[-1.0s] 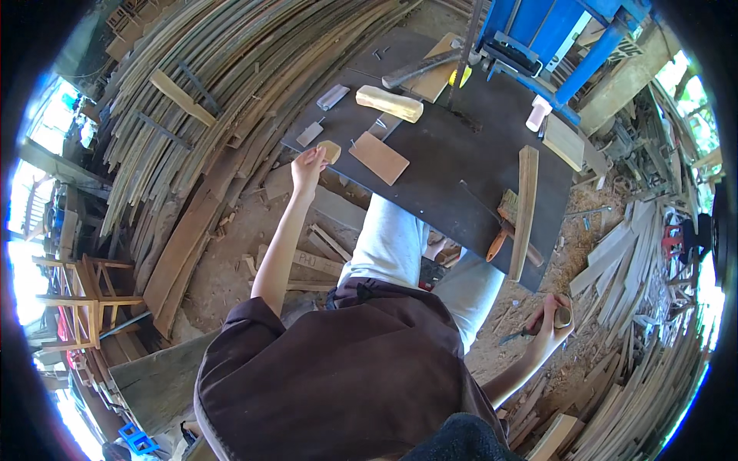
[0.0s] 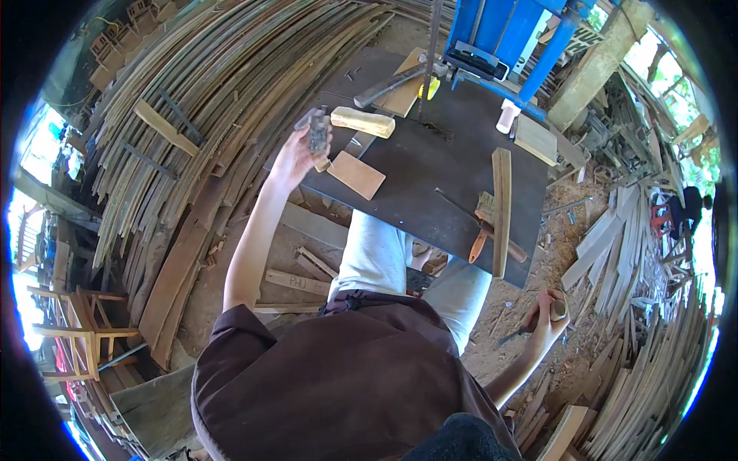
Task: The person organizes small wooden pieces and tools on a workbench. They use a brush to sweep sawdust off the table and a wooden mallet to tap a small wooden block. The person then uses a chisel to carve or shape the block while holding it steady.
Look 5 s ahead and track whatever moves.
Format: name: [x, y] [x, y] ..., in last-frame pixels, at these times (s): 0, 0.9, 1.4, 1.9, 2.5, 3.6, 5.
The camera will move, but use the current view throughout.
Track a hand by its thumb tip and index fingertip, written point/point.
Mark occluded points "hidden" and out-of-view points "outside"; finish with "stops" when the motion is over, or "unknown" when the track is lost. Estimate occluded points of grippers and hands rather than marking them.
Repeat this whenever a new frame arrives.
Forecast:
wooden block with protruding nail: [317, 133] [425, 221] [436, 208] [432, 212] [436, 233] [429, 250] [425, 248]
chisel with round wooden handle: [539, 319] [529, 314] [517, 308] [503, 304] [488, 289] [470, 288] [468, 279]
left hand: [306, 126]/[321, 125] [429, 226]/[432, 217] [419, 207]/[422, 203] [409, 205]/[418, 212] [420, 229]/[431, 212] [423, 262]/[432, 244] [417, 260]/[424, 245]
right hand: [546, 291]/[544, 294] [530, 290]/[530, 293] [508, 286]/[509, 290] [485, 290]/[488, 289] [461, 277]/[474, 273] [444, 276]/[470, 285] [454, 267]/[476, 269]

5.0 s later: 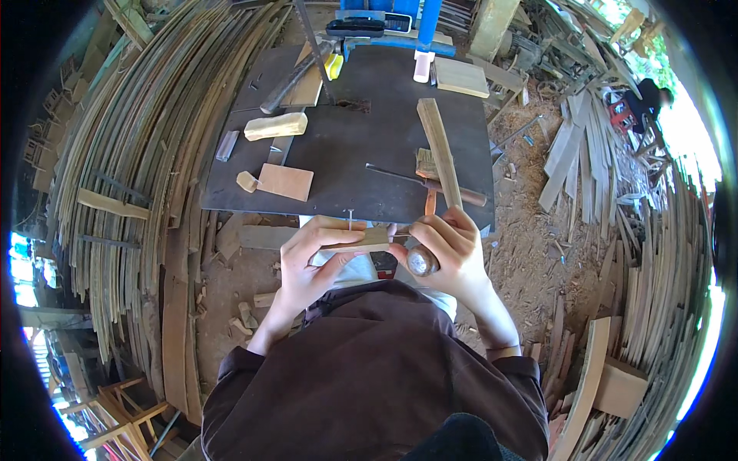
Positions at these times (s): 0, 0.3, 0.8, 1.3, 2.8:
wooden block with protruding nail: [355, 240] [355, 236] [353, 232] [354, 228] [317, 220]
chisel with round wooden handle: [416, 254] [411, 256] [406, 260] [403, 254] [397, 156]
left hand: [355, 253]/[354, 237] [359, 247]/[353, 227] [358, 245]/[350, 223] [356, 238]/[349, 219] [311, 231]/[320, 223]
right hand: [398, 245]/[419, 241] [391, 248]/[420, 247] [384, 249]/[411, 254] [385, 243]/[401, 240] [410, 165]/[409, 162]

